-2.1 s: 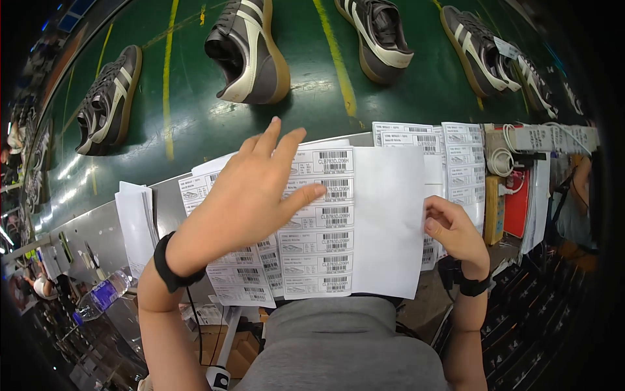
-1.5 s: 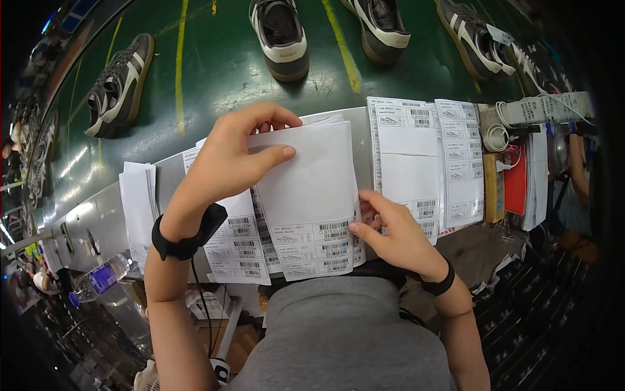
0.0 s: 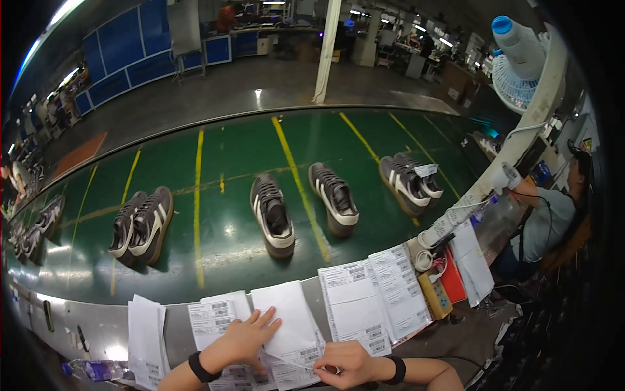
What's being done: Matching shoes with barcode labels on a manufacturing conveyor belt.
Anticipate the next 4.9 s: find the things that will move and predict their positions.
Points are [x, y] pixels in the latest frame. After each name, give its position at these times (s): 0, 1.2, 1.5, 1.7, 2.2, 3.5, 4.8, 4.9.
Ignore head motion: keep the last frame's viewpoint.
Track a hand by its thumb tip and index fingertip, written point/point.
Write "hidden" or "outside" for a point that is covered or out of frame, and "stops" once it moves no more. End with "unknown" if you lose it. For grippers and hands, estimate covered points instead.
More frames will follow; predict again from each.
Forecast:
grey sneaker with white stripes: [272, 215] [272, 215] [272, 215] [272, 215] [272, 215] [290, 276] [301, 207] [301, 207]
grey sneaker with white stripes: [334, 198] [332, 194] [323, 213] [313, 226] [306, 313] [345, 210] stops
folded white barcode label sheet: [291, 330] [345, 305] stops
white barcode label: [296, 362] [387, 296] [371, 268] [342, 180] [288, 215] [257, 227] [335, 195] [345, 192]
left hand: [262, 370]/[278, 322] [349, 232]/[343, 213] [326, 252]/[317, 234] [315, 261]/[308, 246] [335, 321]/[309, 301] [306, 325]/[278, 309] [287, 265]/[287, 236] [265, 262]/[265, 232]
right hand: [320, 370]/[319, 367] [398, 304]/[404, 293] [389, 276]/[393, 266] [342, 223]/[354, 194] [316, 258]/[298, 225] [292, 266]/[270, 229] [353, 196]/[356, 193] [355, 195]/[360, 192]

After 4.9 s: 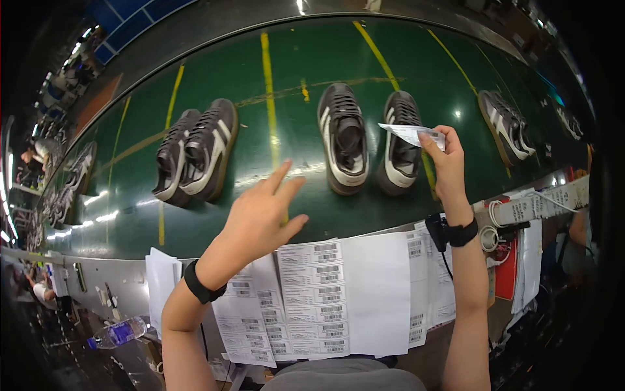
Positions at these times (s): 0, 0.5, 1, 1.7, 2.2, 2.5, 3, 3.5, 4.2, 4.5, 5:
grey sneaker with white stripes: [209, 149] [214, 153] [235, 153] [278, 244] [293, 283] [300, 266] [317, 155] [375, 141] stops
grey sneaker with white stripes: [176, 156] [176, 156] [176, 156] [176, 156] [176, 156] [176, 156] [176, 156] [237, 214] [267, 265] [288, 260] [311, 186]
folded white barcode label sheet: [376, 293] [376, 293] [376, 293] [376, 293] [376, 293] [376, 293] [376, 293] [376, 293] [376, 293] [376, 293] [417, 266]
white barcode label: [412, 135] [422, 145] stops
left hand: [296, 218]/[297, 179] [211, 197]/[202, 183] [232, 168]/[221, 142] [287, 265]/[280, 240] [310, 345]/[293, 323] [314, 346]/[296, 331] [231, 216]/[218, 182] [270, 286]/[249, 278] [281, 345]/[267, 329] [299, 340]/[290, 328] [346, 291]/[334, 271]
right hand: [423, 137]/[429, 133] [435, 160]/[461, 134] [434, 219]/[439, 213] [270, 215]/[273, 188] [282, 240]/[281, 237] [283, 223]/[283, 226] [316, 141]/[310, 136] [251, 230]/[242, 204] [253, 220]/[264, 226] [272, 214]/[282, 221] [455, 244]/[449, 250]

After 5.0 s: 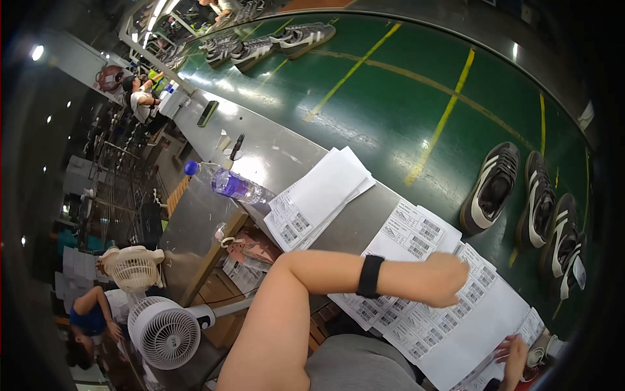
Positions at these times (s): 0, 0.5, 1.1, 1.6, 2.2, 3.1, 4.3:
grey sneaker with white stripes: [490, 188] [490, 188] [490, 188] [490, 188] [490, 188] [517, 206] [544, 210]
folded white barcode label sheet: [476, 332] [462, 293] [467, 310] [488, 290] [477, 306] [453, 308] [481, 337]
white barcode label: hidden hidden [433, 344] [464, 357] [462, 363] [562, 223] [579, 235]
left hand: [449, 299]/[452, 275] [460, 291]/[452, 255] [469, 314]/[464, 304] [495, 303]/[505, 278] [500, 302]/[503, 284] [500, 252]/[508, 231] [472, 347]/[496, 330]
right hand: [514, 337]/[505, 340] [441, 344]/[446, 328] [466, 344]/[476, 328] [489, 359]/[509, 348] [481, 373]/[495, 364] [565, 229]/[584, 224] unknown

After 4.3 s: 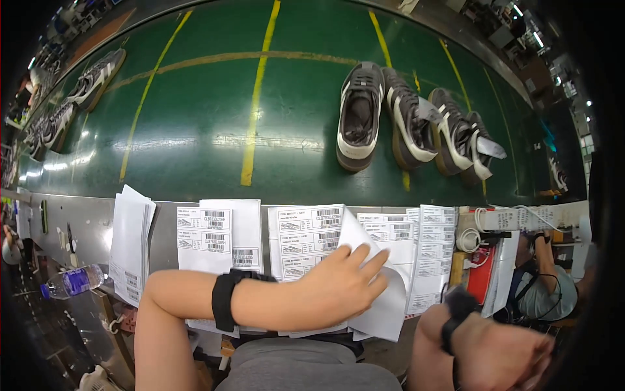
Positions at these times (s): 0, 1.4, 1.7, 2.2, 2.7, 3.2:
folded white barcode label sheet: [373, 279] [359, 234] [330, 255] [306, 242] [287, 231] [295, 253]
left hand: [363, 301]/[379, 272] [242, 308]/[255, 293] [224, 283]/[244, 273] [221, 317]/[246, 306] [244, 362]/[257, 355] outside

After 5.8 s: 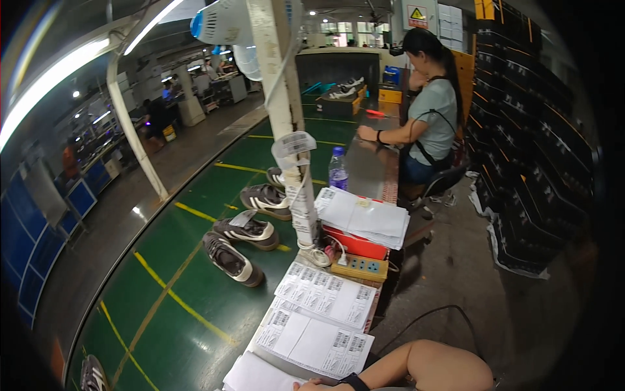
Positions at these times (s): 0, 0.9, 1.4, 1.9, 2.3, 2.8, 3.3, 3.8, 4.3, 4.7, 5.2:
right hand: [313, 382]/[312, 379] outside outside outside outside outside outside outside outside outside outside/[276, 377]

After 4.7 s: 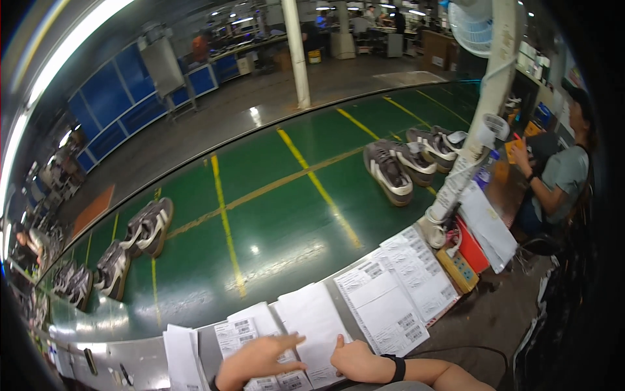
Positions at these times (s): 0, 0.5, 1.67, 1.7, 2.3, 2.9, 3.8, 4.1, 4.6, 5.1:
grey sneaker with white stripes: [154, 227] [154, 227] [248, 236] [260, 235] [280, 230] [293, 259] [294, 210] stops
grey sneaker with white stripes: [138, 226] [138, 226] [223, 231] [235, 231] [245, 229] [245, 229] [259, 261] [261, 271] [268, 274] [257, 242]
left hand: [306, 368]/[301, 339] [173, 273]/[150, 246] [236, 262]/[228, 252] [252, 277]/[243, 260] [298, 278]/[289, 270] [324, 324]/[304, 310] [289, 320]/[275, 309] [292, 321]/[282, 314] [290, 322]/[282, 315] [270, 287]/[261, 262]
right hand: [340, 372]/[341, 344] [343, 345]/[341, 313] [340, 342]/[326, 318] [339, 342]/[326, 319] [298, 242]/[296, 222] [291, 250]/[295, 254] [267, 268]/[268, 257] [269, 262]/[271, 261] [267, 256]/[275, 261] [359, 265]/[357, 265]

